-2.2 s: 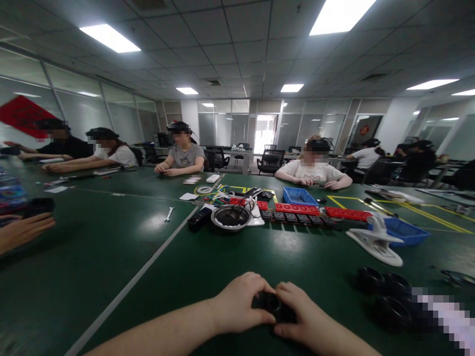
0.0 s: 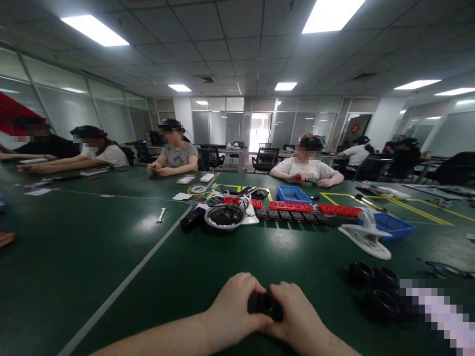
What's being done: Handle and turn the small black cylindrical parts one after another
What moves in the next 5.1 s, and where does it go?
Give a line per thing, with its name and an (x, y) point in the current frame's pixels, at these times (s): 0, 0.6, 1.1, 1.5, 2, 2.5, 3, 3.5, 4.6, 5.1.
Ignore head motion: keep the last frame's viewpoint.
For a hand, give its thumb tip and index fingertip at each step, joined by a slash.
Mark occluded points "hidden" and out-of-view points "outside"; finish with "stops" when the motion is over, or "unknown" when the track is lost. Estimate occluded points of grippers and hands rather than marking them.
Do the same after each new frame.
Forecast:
left hand: (268, 327)/(262, 299) (270, 339)/(268, 305) (266, 333)/(270, 301) (269, 331)/(262, 300) (270, 333)/(263, 300) (266, 326)/(268, 299) (267, 321)/(265, 299) (268, 322)/(261, 300) (266, 328)/(271, 305) (266, 320)/(261, 301)
right hand: (261, 329)/(270, 310) (270, 343)/(273, 319) (274, 342)/(264, 317) (260, 330)/(269, 311) (266, 332)/(268, 311) (275, 325)/(270, 312) (264, 327)/(262, 303) (261, 324)/(272, 309) (277, 337)/(271, 316) (261, 324)/(272, 308)

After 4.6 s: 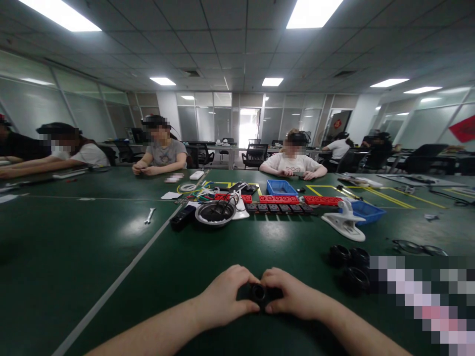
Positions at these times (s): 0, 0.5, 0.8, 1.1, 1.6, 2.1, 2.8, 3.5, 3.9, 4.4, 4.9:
left hand: (256, 311)/(260, 291) (256, 304)/(252, 288) (256, 310)/(259, 292) (258, 309)/(253, 293) (260, 311)/(256, 290) (262, 326)/(260, 285) (257, 311)/(258, 288) (253, 308)/(256, 288) (256, 319)/(261, 289) (255, 305)/(258, 284) (259, 317)/(255, 294)
right hand: (266, 319)/(261, 301) (252, 309)/(262, 294) (265, 319)/(258, 297) (254, 321)/(262, 296) (348, 318)/(355, 326) (364, 325)/(363, 331) (272, 324)/(259, 297) (254, 316)/(254, 292) (264, 322)/(258, 304) (253, 313)/(256, 289) (256, 329)/(263, 301)

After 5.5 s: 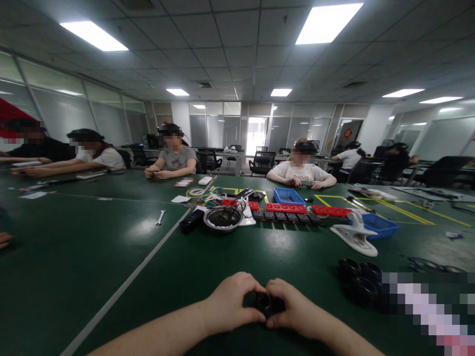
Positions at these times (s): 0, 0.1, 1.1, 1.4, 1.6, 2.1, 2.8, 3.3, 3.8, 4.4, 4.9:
left hand: (264, 324)/(265, 298) (264, 323)/(260, 299) (263, 315)/(261, 297) (262, 316)/(269, 295) (264, 320)/(268, 299) (261, 313)/(265, 294) (260, 310)/(262, 292) (261, 313)/(259, 293) (260, 322)/(266, 297) (261, 315)/(264, 298) (259, 311)/(259, 295)
right hand: (268, 330)/(267, 310) (263, 328)/(269, 307) (258, 318)/(267, 304) (266, 327)/(264, 307) (270, 326)/(271, 310) (263, 320)/(263, 297) (259, 322)/(260, 296) (258, 314)/(268, 305) (270, 327)/(268, 308) (268, 330)/(264, 307) (259, 317)/(267, 301)

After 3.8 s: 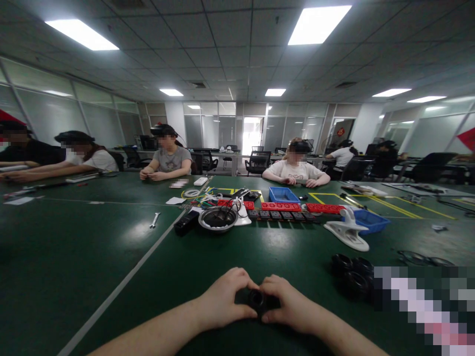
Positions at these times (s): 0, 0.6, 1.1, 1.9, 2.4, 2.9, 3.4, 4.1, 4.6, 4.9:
left hand: (254, 321)/(259, 295) (255, 314)/(258, 297) (253, 310)/(253, 294) (256, 309)/(253, 292) (253, 315)/(265, 295) (253, 309)/(262, 291) (255, 314)/(254, 296) (256, 308)/(256, 296) (254, 301)/(264, 288) (255, 300)/(257, 291)
right hand: (264, 325)/(262, 306) (262, 328)/(259, 305) (254, 316)/(261, 299) (252, 318)/(262, 299) (267, 325)/(263, 306) (258, 329)/(256, 296) (253, 322)/(262, 301) (255, 322)/(265, 305) (263, 318)/(259, 298) (253, 316)/(263, 298)

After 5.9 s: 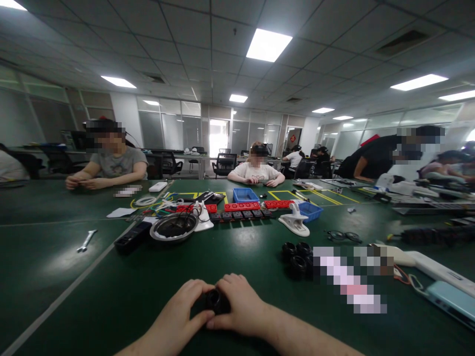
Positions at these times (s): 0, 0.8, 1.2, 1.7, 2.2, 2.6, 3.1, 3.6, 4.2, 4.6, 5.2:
left hand: (209, 310)/(216, 298) (212, 315)/(212, 301) (212, 315)/(215, 302) (210, 311)/(220, 295) (211, 311)/(216, 297) (210, 317)/(217, 300) (208, 317)/(218, 296) (212, 315)/(211, 298) (211, 321)/(214, 299) stops
right hand: (207, 333)/(217, 299) (208, 337)/(214, 301) (216, 331)/(220, 308) (219, 328)/(219, 309) (207, 329)/(217, 300) (214, 334)/(221, 307) (221, 328)/(219, 308) (213, 321)/(221, 303) (215, 329)/(222, 305) (218, 328)/(214, 309) (214, 327)/(213, 302)

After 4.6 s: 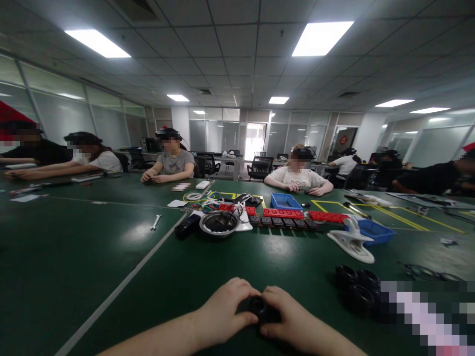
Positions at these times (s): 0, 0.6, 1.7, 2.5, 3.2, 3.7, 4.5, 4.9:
right hand: (263, 335)/(257, 314) (258, 332)/(256, 306) (259, 338)/(265, 316) (255, 330)/(265, 314) (262, 337)/(266, 318) (263, 330)/(257, 308) (264, 332)/(260, 313) (253, 333)/(263, 312)

